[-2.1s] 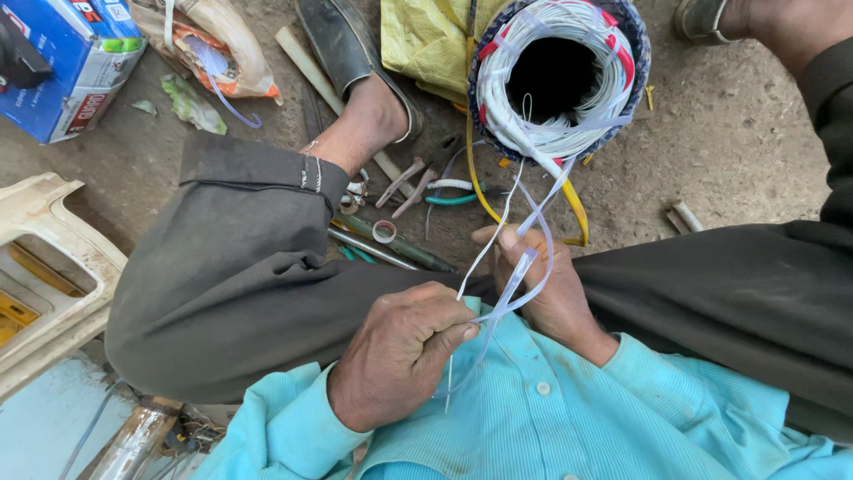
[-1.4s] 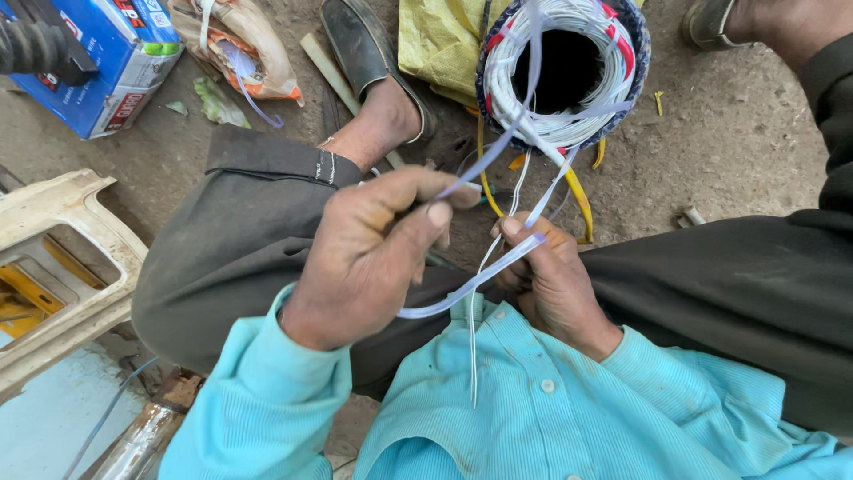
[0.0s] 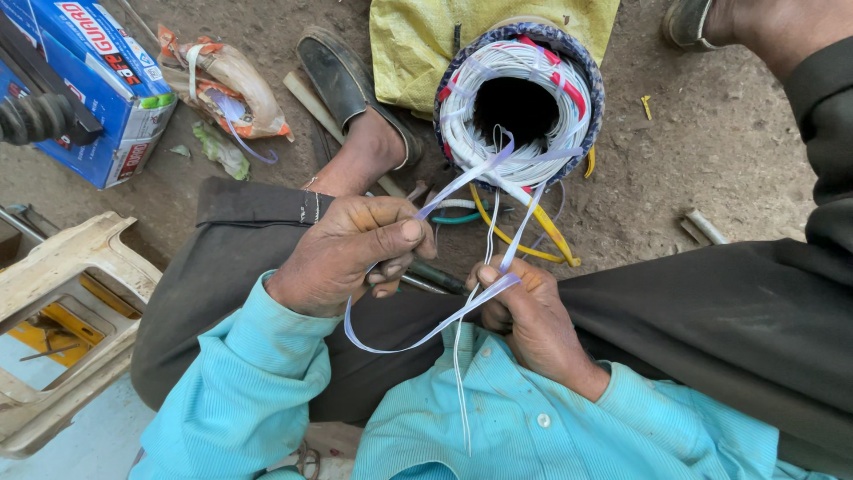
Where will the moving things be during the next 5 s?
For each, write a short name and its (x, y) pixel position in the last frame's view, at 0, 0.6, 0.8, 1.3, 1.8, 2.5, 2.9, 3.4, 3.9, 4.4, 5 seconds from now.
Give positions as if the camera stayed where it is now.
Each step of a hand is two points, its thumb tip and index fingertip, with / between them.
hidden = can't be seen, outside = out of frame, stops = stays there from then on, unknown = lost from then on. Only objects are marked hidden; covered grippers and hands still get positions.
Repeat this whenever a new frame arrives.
translucent lavender plastic binding strip: (393, 351) (387, 341) (386, 333) (362, 313) (545, 197) (379, 211) (335, 157) (426, 284) (430, 287) (432, 283) (436, 281)
thin folded white wire: (473, 293) (474, 292) (472, 292) (471, 293) (472, 289) (476, 290) (479, 283) (482, 284) (476, 282) stops
left hand: (411, 225)/(423, 257) (404, 217)/(413, 248) (394, 209)/(402, 235) (372, 203)/(367, 202) (524, 180)/(486, 152) (231, 19)/(243, 42) outside (472, 114)/(462, 126) (471, 133)/(464, 132) (471, 131)/(466, 130) (474, 144)/(468, 138)

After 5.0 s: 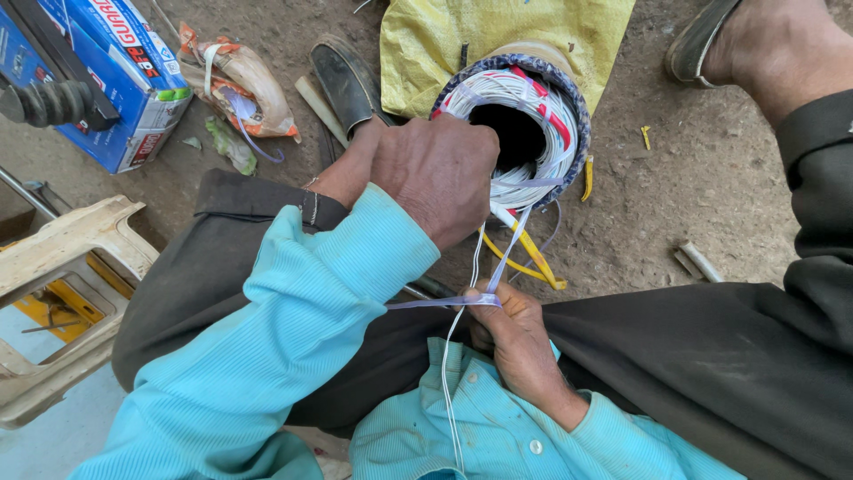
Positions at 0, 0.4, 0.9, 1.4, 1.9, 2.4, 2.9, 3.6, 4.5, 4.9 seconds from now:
translucent lavender plastic binding strip: (426, 304) (450, 299) (612, 186) (579, 197) (575, 231) (592, 254) (622, 192) (585, 205) (594, 231) (578, 225)
thin folded white wire: (467, 301) (465, 312) (478, 317) (369, 247) (284, 126) stops
left hand: (470, 175)/(466, 169) (506, 155)/(499, 167) (300, 251)/(304, 233) (441, 252)/(456, 235) (474, 253)/(481, 226) (522, 267)/(525, 245) (481, 214)/(487, 203) (488, 166)/(489, 161) (519, 170)/(503, 160) (468, 210)/(465, 188)
right hand: (472, 294)/(465, 310) (477, 301)/(469, 314) (493, 292)/(485, 308) (536, 263)/(475, 282) (542, 270)/(489, 280) (552, 296)/(493, 294) (563, 281)/(593, 171) (597, 199)/(613, 193) (538, 181)/(574, 196) (542, 178)/(576, 198)

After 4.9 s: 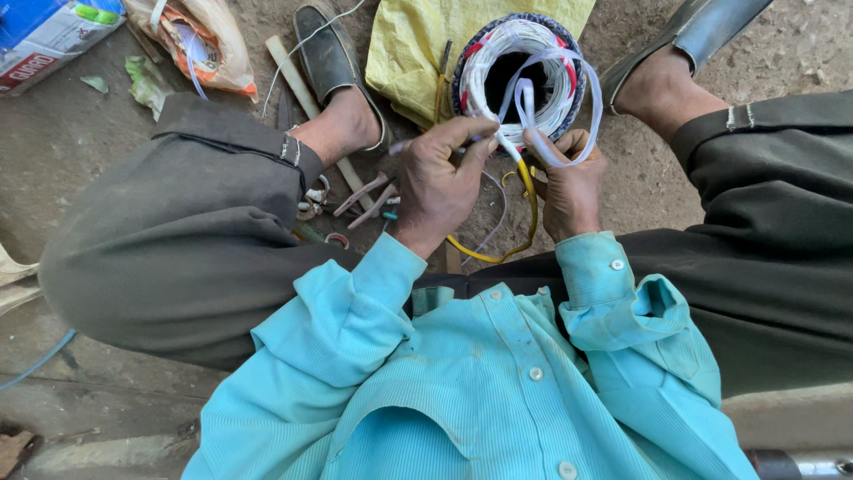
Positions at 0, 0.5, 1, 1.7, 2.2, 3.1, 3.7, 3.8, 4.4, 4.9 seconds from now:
translucent lavender plastic binding strip: (586, 144) (487, 161) (385, 314) (396, 223) (474, 246) (444, 261) (467, 256) (467, 258) (500, 196) (502, 213)
left hand: (492, 134)/(491, 113) (482, 193)/(465, 202) (220, 459)/(258, 479) (353, 278)/(311, 225) (480, 162)/(479, 176) (512, 164)/(506, 184) (495, 161)/(494, 159) (495, 160)/(496, 157) (459, 95)/(470, 132) (478, 111)/(488, 154)
right hand: (533, 132)/(557, 152) (535, 130)/(559, 146) (532, 124)/(556, 140) (422, 277)/(439, 273) (505, 222)/(505, 194) (461, 276)/(464, 264) (546, 120)/(548, 119) (524, 112)/(531, 114) (511, 139)/(520, 119) (511, 145)/(516, 123)

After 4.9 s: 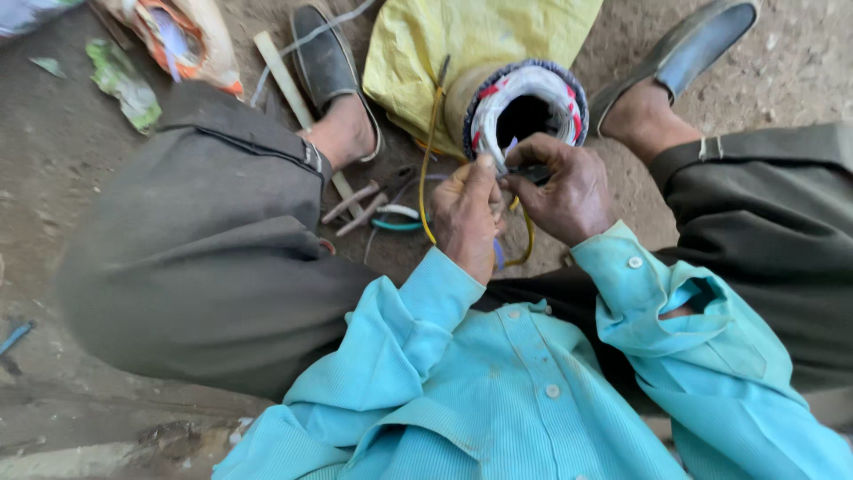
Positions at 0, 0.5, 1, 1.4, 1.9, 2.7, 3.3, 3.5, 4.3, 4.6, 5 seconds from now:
translucent lavender plastic binding strip: (498, 247) (494, 204) (429, 201) (560, 143) (546, 162) (569, 138) (580, 145) (570, 142) (564, 127) (535, 124) (530, 113)
thin folded white wire: (307, 37) (307, 37) (307, 37) (307, 37) (307, 37) (307, 37) hidden hidden (334, 213) (368, 241) (382, 216)
left hand: (483, 153)/(489, 193) (494, 240)/(497, 232) (370, 323)/(370, 302) (513, 175)/(507, 168) (467, 153)/(461, 146) (353, 97)/(353, 104) outside unknown
right hand: (508, 181)/(514, 161) (516, 230)/(528, 196) (497, 199)/(483, 228) (548, 207)/(532, 245) (528, 223)/(520, 261) (544, 211)/(533, 248) (545, 216)/(530, 252) (541, 215)/(521, 245) (542, 200)/(522, 229) (523, 203)/(493, 225) (511, 201)/(476, 217)

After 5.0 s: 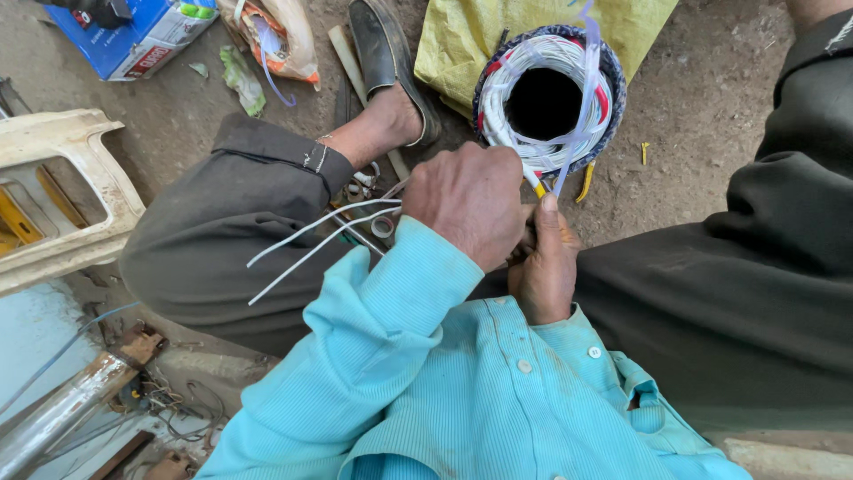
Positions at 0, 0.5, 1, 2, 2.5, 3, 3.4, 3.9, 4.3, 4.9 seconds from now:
translucent lavender plastic binding strip: (589, 87) (587, 98) (579, 88) (659, 132) (637, 109) (364, 23) (538, 103) (686, 183) (581, 245) (555, 152)
thin folded white wire: (380, 208) (359, 155) (409, 241) hidden hidden (469, 240) (473, 232) (514, 185) (479, 230) (475, 233)
left hand: (521, 206)/(490, 193) (494, 171)/(484, 158) (497, 195)/(489, 183) (648, 109)/(628, 74) (656, 144)/(630, 102) outside outside (487, 355)/(495, 347) (349, 379)/(328, 408) (521, 122)/(505, 129)
right hand: (557, 199)/(513, 216) (559, 202)/(515, 222) (542, 201)/(509, 219) (512, 201)/(511, 205) (515, 200)/(522, 196) (511, 195)/(506, 197) (513, 188)/(508, 195) (507, 195)/(506, 198) (503, 204)/(497, 210) (495, 208)/(486, 217)

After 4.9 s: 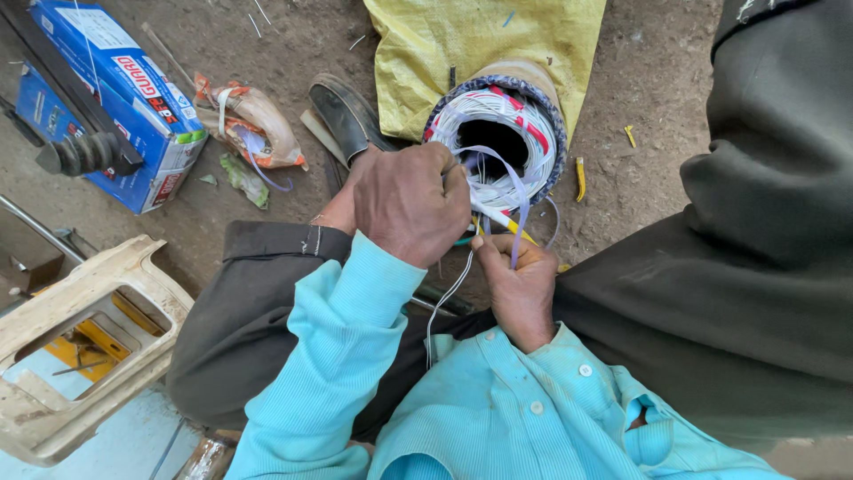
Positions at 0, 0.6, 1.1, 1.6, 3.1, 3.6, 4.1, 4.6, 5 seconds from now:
translucent lavender plastic binding strip: (513, 180) (512, 181) (521, 176) (523, 175) (519, 197) (628, 118) (652, 151) (620, 159) (617, 162)
thin folded white wire: (464, 272) (463, 271) (464, 270) (465, 268) (467, 270) (458, 334) (290, 476) (270, 470) (270, 470)
left hand: (462, 172)/(451, 181) (469, 175)/(456, 190) (467, 177)/(466, 176) (469, 180)/(464, 175) (489, 171)/(485, 179) (463, 225)/(479, 194) (433, 260)/(438, 246) (452, 212)/(446, 199) (473, 198)/(462, 187)
right hand: (479, 242)/(474, 251) (483, 243)/(478, 251) (485, 240)/(480, 247) (485, 239)/(480, 248) (486, 243)/(481, 253) (501, 237)/(495, 243) (560, 192)/(526, 231) stops

